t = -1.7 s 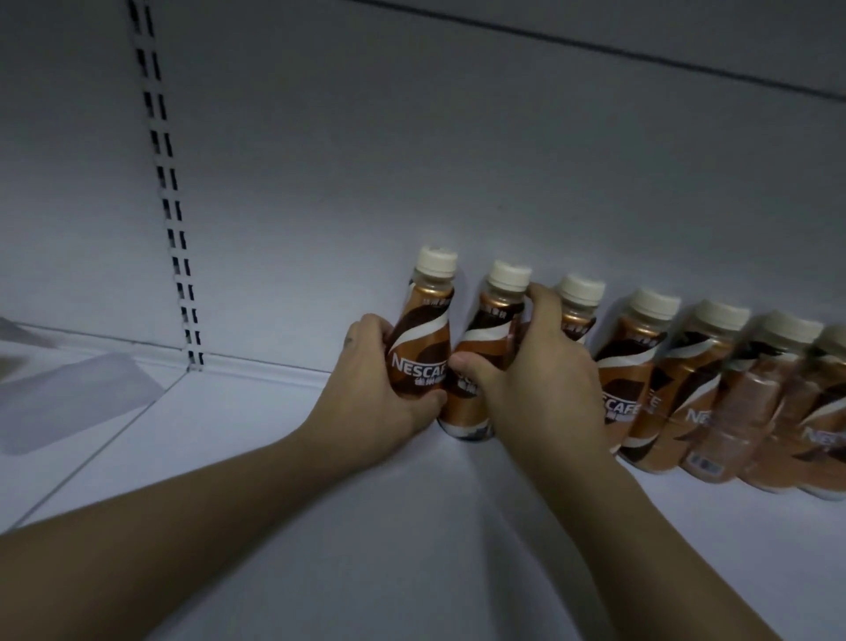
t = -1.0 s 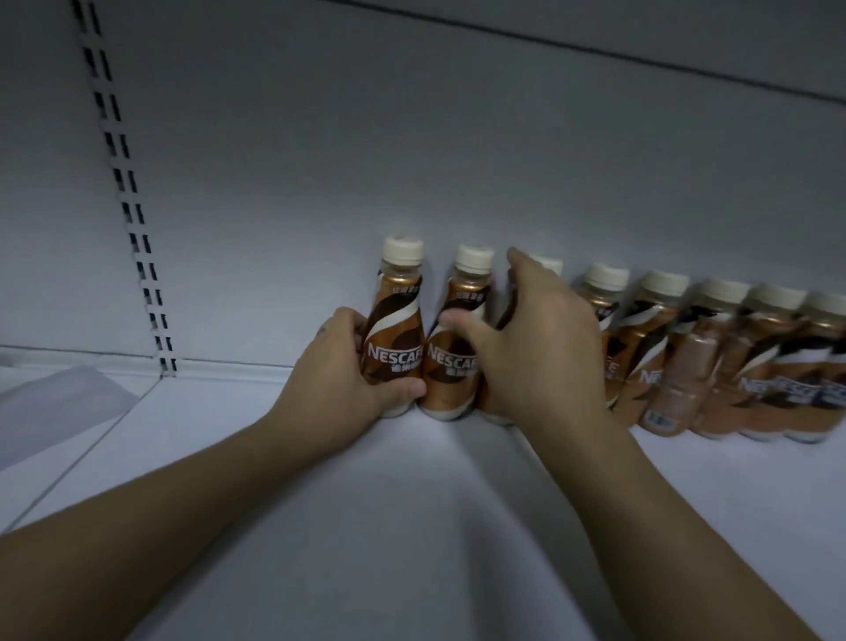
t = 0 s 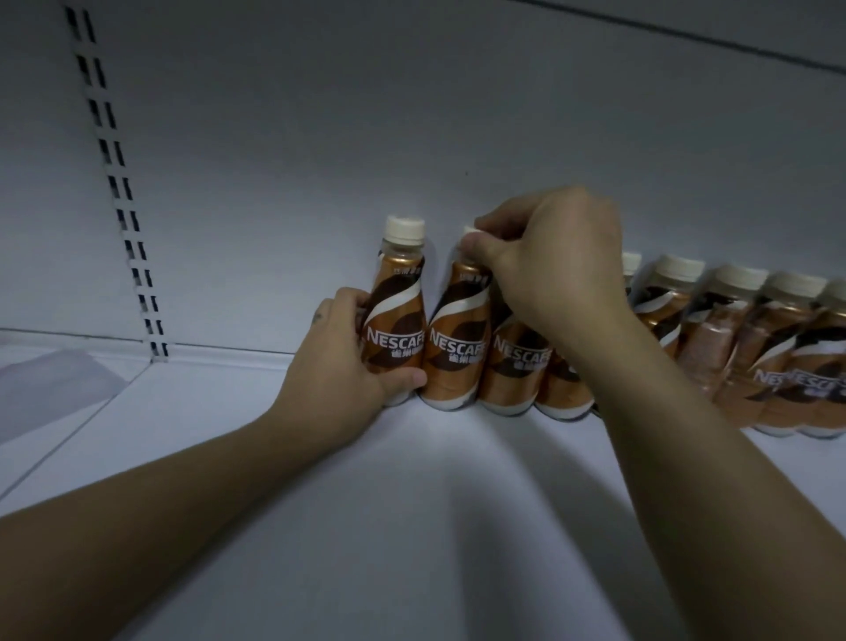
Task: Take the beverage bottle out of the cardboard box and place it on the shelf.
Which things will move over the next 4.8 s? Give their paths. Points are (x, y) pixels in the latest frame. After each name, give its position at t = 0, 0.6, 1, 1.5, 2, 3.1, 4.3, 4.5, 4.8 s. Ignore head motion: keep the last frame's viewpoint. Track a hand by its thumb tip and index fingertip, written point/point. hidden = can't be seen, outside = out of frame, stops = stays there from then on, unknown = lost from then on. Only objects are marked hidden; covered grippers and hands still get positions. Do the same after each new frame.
brown Nescafe coffee bottle: (394, 315) (392, 321) (390, 324) (404, 315) (401, 320) (450, 317) stops
brown Nescafe coffee bottle: (459, 324) (457, 330) (453, 334) (488, 307) stops
brown Nescafe coffee bottle: (518, 344) (518, 344) (518, 344) (532, 333) (528, 337) (549, 331) stops
brown Nescafe coffee bottle: (571, 370) (571, 370) (571, 370) (571, 370) (571, 370) (597, 338) (602, 346) (601, 348) (615, 360)
brown Nescafe coffee bottle: (658, 317) (658, 317) (658, 317) (658, 317) (658, 317) (672, 343) (658, 350) (652, 353) (659, 351)
left hand: (429, 374)/(386, 304) (430, 377)/(384, 308) (427, 386)/(383, 312) (441, 346)/(382, 220) (457, 398)/(387, 269) (641, 280)/(639, 248) (642, 305)/(630, 254) (639, 308)/(622, 242) (686, 289)/(677, 225)
right hand: (469, 221)/(476, 212) (454, 234)/(474, 234) (452, 230)/(474, 216) (520, 236)/(557, 226) (533, 241)/(554, 233) (665, 259)/(675, 233) (646, 264)/(684, 257) (645, 270)/(673, 260) outside/(837, 211)

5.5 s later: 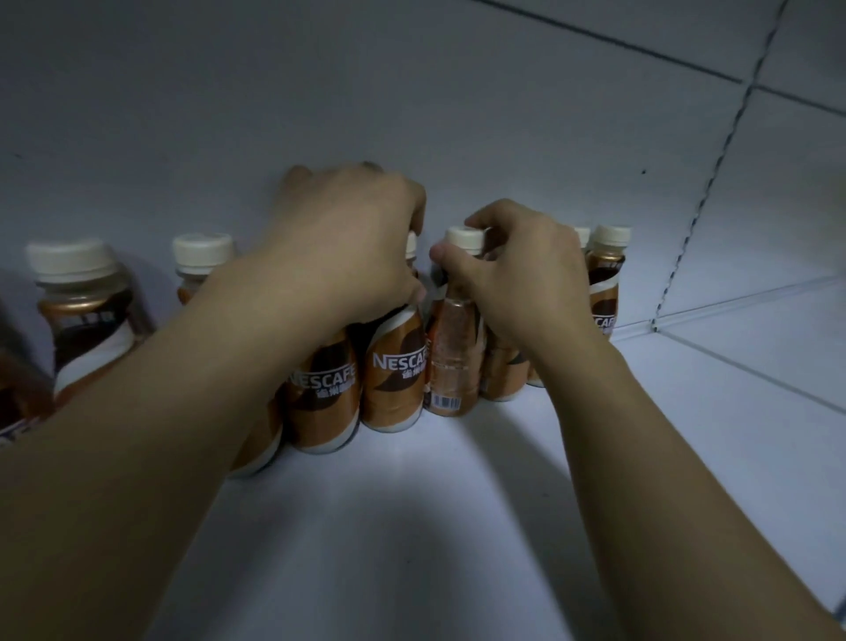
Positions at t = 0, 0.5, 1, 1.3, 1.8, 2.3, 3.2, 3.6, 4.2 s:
brown Nescafe coffee bottle: (456, 330) (454, 325) (462, 336) (453, 330) (452, 328) (457, 332) (456, 340) (453, 349) (453, 349)
brown Nescafe coffee bottle: (506, 354) (506, 354) (506, 354) (506, 354) (506, 354) (521, 311) (515, 319) (514, 321) (522, 322)
brown Nescafe coffee bottle: (558, 311) (558, 311) (558, 311) (558, 311) (558, 311) (558, 311) (558, 311) (558, 311) (576, 304)
left hand: (435, 281)/(421, 224) (424, 267)/(419, 226) (418, 274)/(424, 225) (414, 277)/(419, 222) (445, 276)/(429, 205) (501, 254)/(492, 215) (490, 253)/(485, 225) (518, 263)/(507, 207) (544, 267)/(544, 221)
right hand: (432, 238)/(463, 222) (448, 233)/(462, 212) (440, 247)/(479, 227) (437, 234)/(467, 231) (503, 173)/(514, 144) (517, 227)/(517, 201) (507, 237)/(524, 214) (595, 196)/(591, 196) (546, 244)/(575, 213)

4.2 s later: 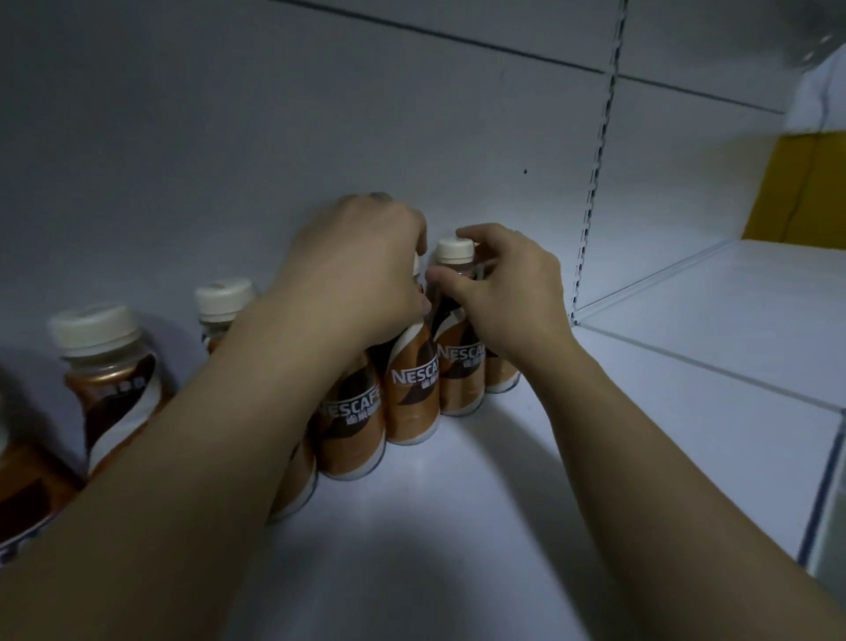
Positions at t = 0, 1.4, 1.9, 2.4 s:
brown Nescafe coffee bottle: (501, 350) (505, 318) stops
left hand: (427, 292)/(419, 241) (464, 294)/(461, 249) (468, 292)/(465, 240) (482, 300)/(472, 253)
right hand: (429, 265)/(456, 226) (479, 282)/(500, 275) (490, 288)/(495, 276) (490, 259)/(542, 216)

